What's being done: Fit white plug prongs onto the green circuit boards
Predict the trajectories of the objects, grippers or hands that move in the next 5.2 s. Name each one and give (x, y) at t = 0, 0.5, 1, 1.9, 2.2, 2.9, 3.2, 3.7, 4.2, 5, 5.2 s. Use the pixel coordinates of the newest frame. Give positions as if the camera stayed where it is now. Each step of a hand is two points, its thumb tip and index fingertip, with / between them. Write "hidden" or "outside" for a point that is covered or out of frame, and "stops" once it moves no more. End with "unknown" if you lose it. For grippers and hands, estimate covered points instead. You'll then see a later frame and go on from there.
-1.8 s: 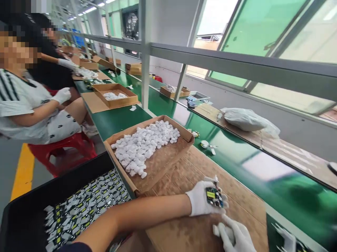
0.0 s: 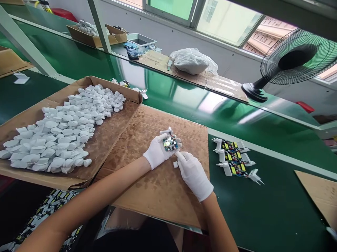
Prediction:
green circuit board with white plug: (170, 143) (172, 145) (177, 150) (178, 153) (177, 154) (178, 155) (178, 156) stops
left hand: (169, 135)/(174, 135) (171, 136)/(177, 138) (177, 140)/(184, 141) (182, 144)/(189, 146) (181, 144)/(188, 147) (183, 143)/(182, 151) (183, 144)/(185, 150) (183, 144)/(186, 149) (183, 143)/(185, 149) (183, 143)/(190, 146) (182, 143)/(192, 151)
right hand: (180, 161)/(175, 153) (183, 160)/(182, 152) (182, 159)/(181, 154) (181, 156)/(181, 148) (178, 158)/(180, 146) (176, 159)/(181, 143) (175, 159)/(181, 143) (174, 161)/(181, 143) (174, 161)/(180, 143) (173, 161)/(179, 145) (177, 160)/(179, 149)

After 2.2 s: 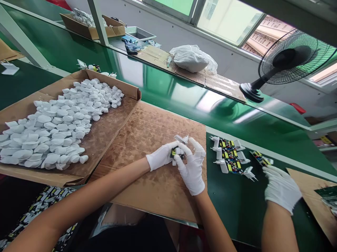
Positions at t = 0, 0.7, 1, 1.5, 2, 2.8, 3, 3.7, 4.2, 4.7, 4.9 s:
green circuit board with white plug: (176, 151) (177, 153) (177, 153) (177, 153) (176, 153) (177, 157) (178, 155) (177, 159) (179, 162) stops
left hand: (180, 141)/(187, 144) (182, 140)/(181, 149) (183, 141)/(184, 148) (182, 141)/(185, 146) (182, 141)/(184, 147) (183, 140)/(189, 144) (181, 140)/(191, 149) (184, 147)/(191, 146) (182, 144)/(190, 151) (182, 145)/(188, 155) (183, 147)/(186, 158)
right hand: (177, 155)/(179, 144) (175, 156)/(180, 141) (174, 157)/(180, 141) (173, 158)/(180, 141) (173, 158)/(180, 140) (171, 158)/(178, 142) (176, 157)/(178, 146) (168, 165)/(177, 144) (171, 164)/(179, 149) stops

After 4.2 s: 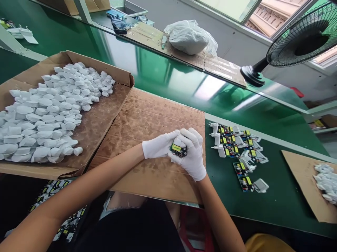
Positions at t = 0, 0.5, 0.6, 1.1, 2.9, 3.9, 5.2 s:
left hand: (181, 130)/(189, 138) (181, 132)/(187, 142) (182, 134)/(185, 144) (185, 135)/(189, 146) (184, 132)/(191, 136) (186, 136)/(183, 144) (179, 130)/(189, 134)
right hand: (170, 151)/(178, 136) (169, 151)/(180, 132) (169, 151)/(184, 129) (173, 150)/(178, 135) (168, 150)/(183, 132) (171, 147)/(183, 129) (172, 148)/(180, 132)

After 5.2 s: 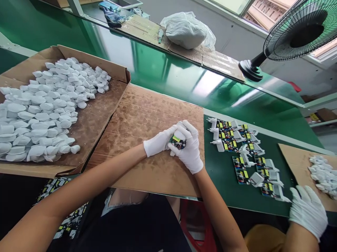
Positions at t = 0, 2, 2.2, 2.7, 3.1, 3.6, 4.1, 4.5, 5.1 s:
green circuit board with white plug: (179, 141) (176, 139) (177, 140) (175, 140) (175, 141) (176, 139) (180, 113) (183, 96) (166, 81)
left hand: (178, 126)/(188, 130) (178, 125)/(187, 135) (180, 125)/(190, 135) (186, 133)/(182, 140) (176, 121)/(188, 136) (176, 123)/(187, 136) (167, 113)/(186, 133) (171, 120)/(185, 138) (166, 113)/(179, 128)

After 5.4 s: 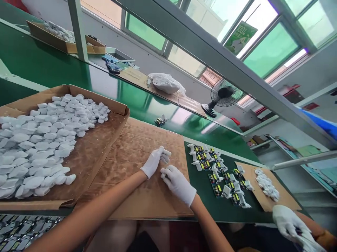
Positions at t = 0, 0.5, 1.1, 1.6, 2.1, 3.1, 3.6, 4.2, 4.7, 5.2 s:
green circuit board with white plug: (201, 165) (201, 165) (198, 166) (208, 147) (178, 139) (188, 138) (181, 145) (189, 137) (189, 143) (191, 146)
green circuit board with white plug: (198, 157) (198, 157) (198, 158) (200, 134) (175, 138) (181, 136) (171, 136) (184, 136) (182, 143) (186, 144)
green circuit board with white plug: (196, 148) (196, 148) (196, 150) (184, 120) hidden hidden hidden (174, 135) (168, 146) (177, 143)
left hand: (164, 145)/(171, 155) (164, 146)/(170, 154) (169, 151)/(173, 157) (194, 132)/(197, 132) (168, 139)/(168, 137) (183, 143)/(178, 133) (175, 139)/(167, 139) (189, 141)/(186, 141) (183, 132)/(174, 139) (181, 148)/(173, 144)
right hand: (165, 178)/(162, 175) (179, 162)/(183, 160) (195, 163)/(194, 163) (215, 137)/(205, 134) (175, 147)/(178, 129) (178, 143)/(183, 128) (178, 151)/(177, 139) (184, 140)/(181, 134) (184, 145)/(181, 139) (188, 157)/(184, 136)

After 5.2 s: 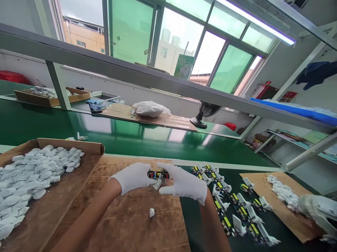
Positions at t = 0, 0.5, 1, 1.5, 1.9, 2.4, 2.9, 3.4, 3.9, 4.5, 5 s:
green circuit board with white plug: (165, 175) (164, 175) (158, 175) (159, 167) (178, 152) (158, 167) (167, 171) (169, 179) (167, 177) (165, 175) (162, 170)
green circuit board with white plug: (158, 174) (160, 174) (153, 175) (154, 167) (153, 172) (153, 172) (153, 172) (157, 174) (157, 176) (156, 176) (156, 172)
green circuit board with white plug: (152, 174) (156, 174) (149, 174) (149, 166) (145, 155) (144, 167) (147, 171) hidden hidden (145, 166) (146, 165)
left hand: (157, 179)/(149, 177) (155, 177)/(154, 174) (147, 182)/(145, 182) (149, 171)/(149, 166) (154, 156)/(147, 161) (145, 175)/(145, 162) (148, 177)/(150, 162) (156, 176)/(155, 166) (155, 177)/(157, 167) (154, 177)/(154, 168) (154, 174)/(153, 165)
right hand: (161, 192)/(155, 165) (159, 185)/(151, 171) (153, 186)/(146, 172) (155, 176)/(151, 158) (170, 152)/(171, 145) (155, 173)/(153, 160) (168, 175)/(164, 169) (161, 166)/(157, 166) (159, 171)/(157, 172) (166, 180)/(166, 165) (161, 174)/(163, 165)

